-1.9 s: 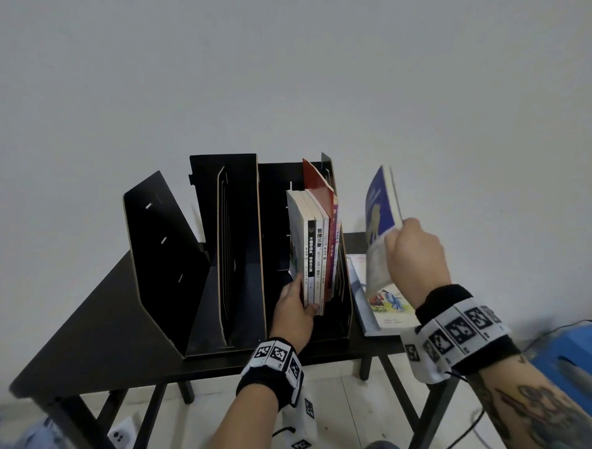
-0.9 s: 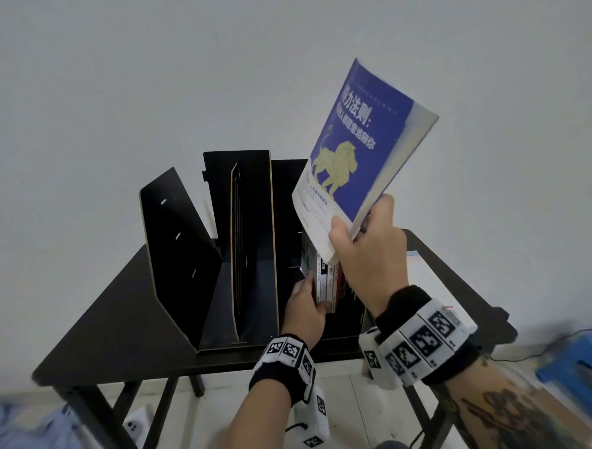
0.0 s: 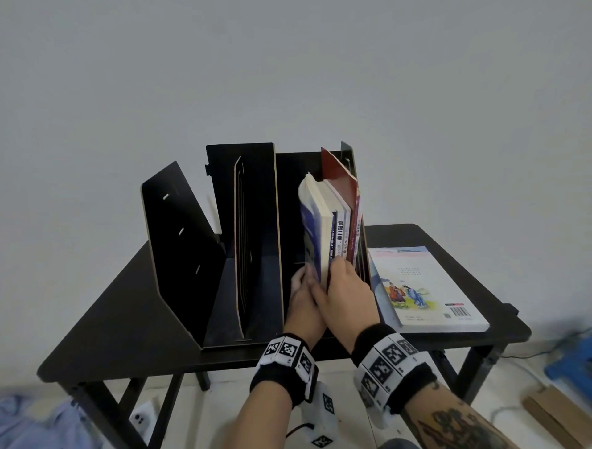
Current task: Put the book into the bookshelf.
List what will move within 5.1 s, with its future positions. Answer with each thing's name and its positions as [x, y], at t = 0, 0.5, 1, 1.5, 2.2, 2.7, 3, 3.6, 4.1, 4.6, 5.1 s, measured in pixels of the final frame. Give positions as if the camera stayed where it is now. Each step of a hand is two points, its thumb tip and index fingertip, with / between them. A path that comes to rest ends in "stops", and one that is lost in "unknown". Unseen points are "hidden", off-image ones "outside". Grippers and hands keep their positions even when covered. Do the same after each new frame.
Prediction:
purple book with lion cover: [315, 227] [314, 235] [312, 241] [315, 237] stops
white book with colorful illustration: [422, 287] [422, 287] [422, 287] [413, 284] [413, 251] [460, 141] [449, 111] [323, 194] [311, 217] [313, 221] [310, 229]
left hand: [315, 269]/[315, 264] [334, 283]/[312, 254] [325, 301]/[309, 254] [325, 298]/[312, 254] [332, 298]/[315, 257] [332, 299]/[314, 262] [334, 297]/[313, 261] [346, 290]/[294, 253] [350, 286]/[316, 259] [345, 296]/[324, 277] [343, 282]/[316, 253]
right hand: [311, 274]/[326, 276] [318, 280]/[324, 282] [376, 256]/[380, 252] [408, 287]/[449, 285] [441, 239]/[448, 234] [428, 180]/[419, 217] [409, 168]/[399, 202] [319, 227]/[332, 241] [307, 253]/[328, 205] [310, 257]/[331, 205] [321, 273]/[321, 243]

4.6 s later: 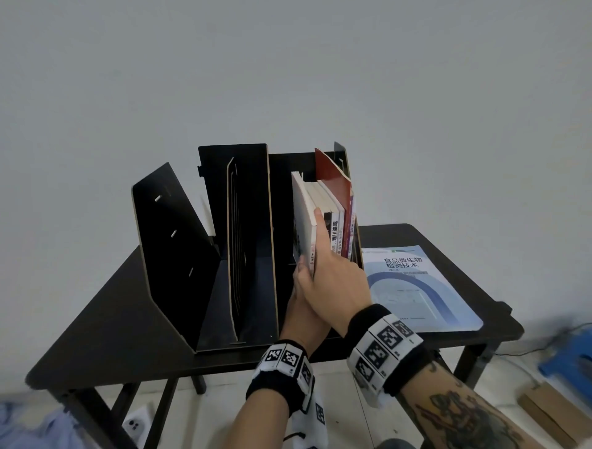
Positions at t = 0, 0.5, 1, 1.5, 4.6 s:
white book with colorful illustration: [303, 222] [302, 231] [303, 237] [303, 236] hidden
light blue textbook: [416, 287] [416, 287] [416, 287] [419, 284] [300, 218]
left hand: [340, 296]/[319, 277] [338, 283]/[310, 253] [334, 302]/[308, 255] [336, 301]/[308, 256] [343, 293]/[309, 263]
right hand: [304, 258]/[324, 205] [315, 274]/[315, 244] [381, 281]/[387, 272] [380, 292]/[374, 294] [297, 270]/[319, 235]

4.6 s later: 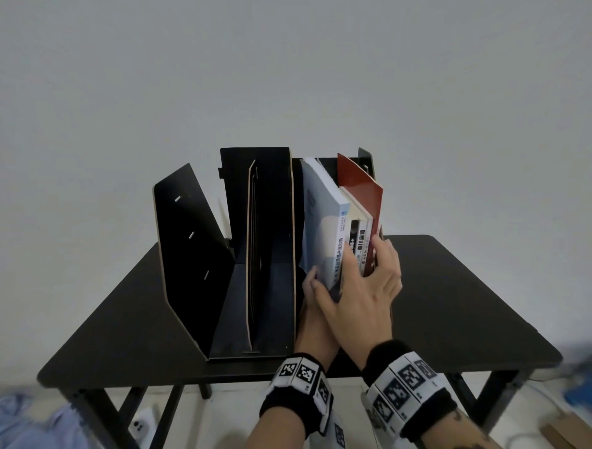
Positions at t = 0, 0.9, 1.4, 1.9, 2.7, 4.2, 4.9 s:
purple book with lion cover: [338, 250] [338, 250] [338, 250] [338, 250] [338, 250] [281, 240] [241, 227]
white book with colorful illustration: hidden hidden [334, 256] [334, 256] [334, 256] [272, 241] [233, 228]
light blue textbook: [324, 225] [319, 235] [319, 238] [317, 236] [319, 255] [255, 236] [217, 222]
black desktop bookshelf: [276, 256] [276, 256] [276, 256] [276, 256] [275, 262] [247, 242] [214, 230]
row of white and red books: [363, 227] [363, 227] [363, 227] [363, 227] [363, 227] [286, 228] [243, 214]
left hand: [365, 307]/[328, 271] [335, 299]/[320, 273] [339, 308]/[318, 273] [352, 310]/[316, 270] [269, 304]/[254, 273] [166, 275]/[176, 255] [135, 258]/[146, 240]
right hand: [318, 279]/[343, 243] [342, 293]/[394, 250] [358, 303]/[381, 257] [358, 306]/[379, 261] [373, 299]/[378, 287] [303, 270]/[309, 264] [259, 256]/[265, 246]

